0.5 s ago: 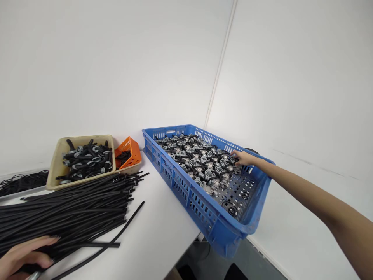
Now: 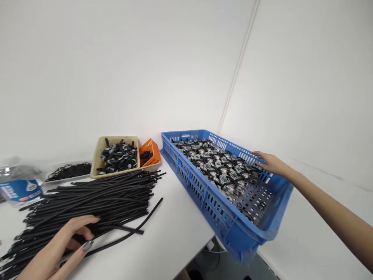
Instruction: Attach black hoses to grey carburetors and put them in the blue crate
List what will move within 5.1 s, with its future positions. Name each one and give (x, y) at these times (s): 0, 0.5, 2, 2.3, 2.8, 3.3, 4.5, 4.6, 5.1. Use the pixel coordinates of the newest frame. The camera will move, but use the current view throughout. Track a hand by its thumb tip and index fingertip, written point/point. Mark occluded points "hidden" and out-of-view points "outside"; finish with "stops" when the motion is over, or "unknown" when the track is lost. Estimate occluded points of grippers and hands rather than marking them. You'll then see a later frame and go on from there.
small round grey fitting with black stem: hidden hidden (90, 235) (85, 232) (83, 236) (81, 238) (84, 237) (83, 237) (82, 240)
right hand: (256, 164)/(249, 153) (172, 268)/(151, 269) (97, 228)/(90, 232) (95, 228)/(80, 230) (89, 230)/(82, 234) (88, 232)/(86, 241) (87, 234)/(96, 240) (86, 235)/(91, 239) (80, 242)/(89, 237)

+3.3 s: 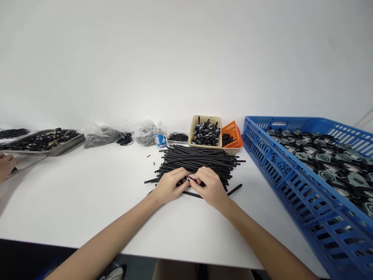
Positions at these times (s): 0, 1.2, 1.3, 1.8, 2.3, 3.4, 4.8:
right hand: (192, 177)/(191, 182) (192, 178)/(197, 186) (192, 178)/(195, 183) (188, 181)/(193, 181) (186, 183)/(192, 182) (190, 183)/(201, 187) (189, 179)/(188, 177)

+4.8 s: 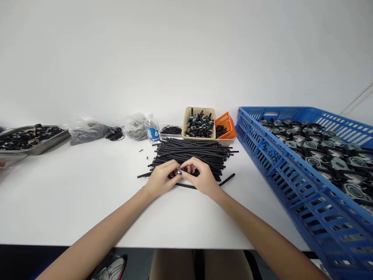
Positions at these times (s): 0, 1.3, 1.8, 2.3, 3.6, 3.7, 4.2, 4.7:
left hand: (181, 172)/(180, 175) (180, 167)/(180, 168) (183, 172)/(184, 167) (183, 170)/(179, 171) (181, 166)/(176, 170) (180, 166)/(176, 170) (179, 167)/(175, 170) (179, 169)/(182, 166)
right hand: (181, 171)/(181, 169) (186, 161)/(188, 154) (185, 160)/(188, 152) (187, 160)/(186, 162) (183, 169)/(179, 161) (183, 170)/(178, 161) (182, 170)/(177, 161) (185, 167)/(182, 162)

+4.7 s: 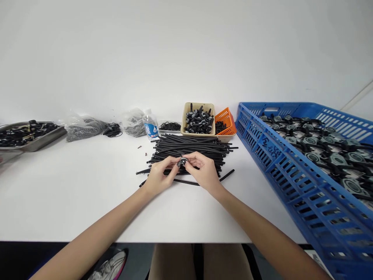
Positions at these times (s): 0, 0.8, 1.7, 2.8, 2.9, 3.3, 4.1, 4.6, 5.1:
left hand: (178, 165)/(182, 162) (176, 164)/(179, 158) (175, 160)/(179, 160) (176, 162)/(178, 158) (176, 162)/(177, 157) (176, 162)/(177, 159) (174, 161)/(175, 157) stops

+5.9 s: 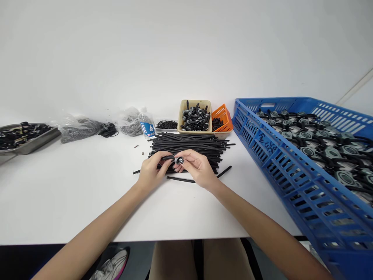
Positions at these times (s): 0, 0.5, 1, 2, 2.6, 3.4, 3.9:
left hand: (168, 159)/(171, 157) (168, 158)/(171, 157) (168, 159)/(171, 156) (170, 162)/(172, 164) (175, 165)/(172, 165) (168, 157)/(168, 159) (169, 159)/(169, 161)
right hand: (179, 160)/(175, 157) (179, 161)/(175, 157) (179, 160)/(174, 156) (178, 160)/(176, 154) (179, 157)/(182, 171) (185, 153)/(182, 164) (184, 154)/(181, 165)

